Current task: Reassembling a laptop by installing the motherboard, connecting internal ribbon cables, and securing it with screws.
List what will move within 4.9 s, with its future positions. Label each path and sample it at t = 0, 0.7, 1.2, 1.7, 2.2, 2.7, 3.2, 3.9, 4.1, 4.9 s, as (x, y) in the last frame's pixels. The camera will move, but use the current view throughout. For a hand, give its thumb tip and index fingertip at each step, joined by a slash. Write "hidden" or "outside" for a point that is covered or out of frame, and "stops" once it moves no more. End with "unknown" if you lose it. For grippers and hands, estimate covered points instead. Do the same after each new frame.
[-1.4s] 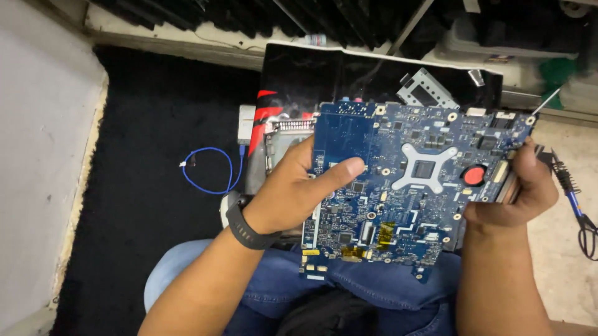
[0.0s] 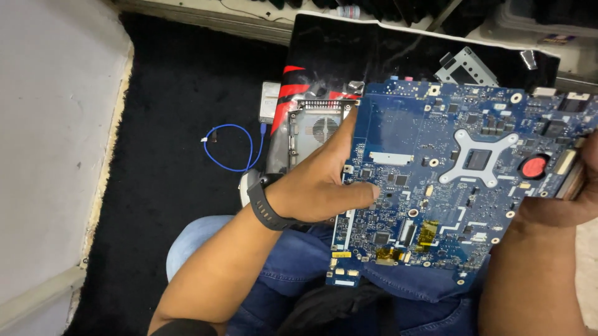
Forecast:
blue laptop motherboard: (449, 179) (450, 181) (451, 188) (445, 186) (443, 178) (438, 172) (450, 164) (417, 159) (378, 117) (383, 92)
thin metal screwdriver: hidden hidden hidden hidden hidden outside outside (473, 262) (456, 216) (395, 220)
left hand: (377, 186)/(365, 104) (368, 184)/(384, 103) (368, 191)/(390, 112) (369, 181)/(377, 103) (371, 176)/(379, 97) (365, 166)/(356, 94) (382, 185)/(389, 125) (331, 192)/(336, 184) (301, 163)/(292, 154) (311, 168)/(312, 160)
right hand: outside/(582, 111) outside unknown

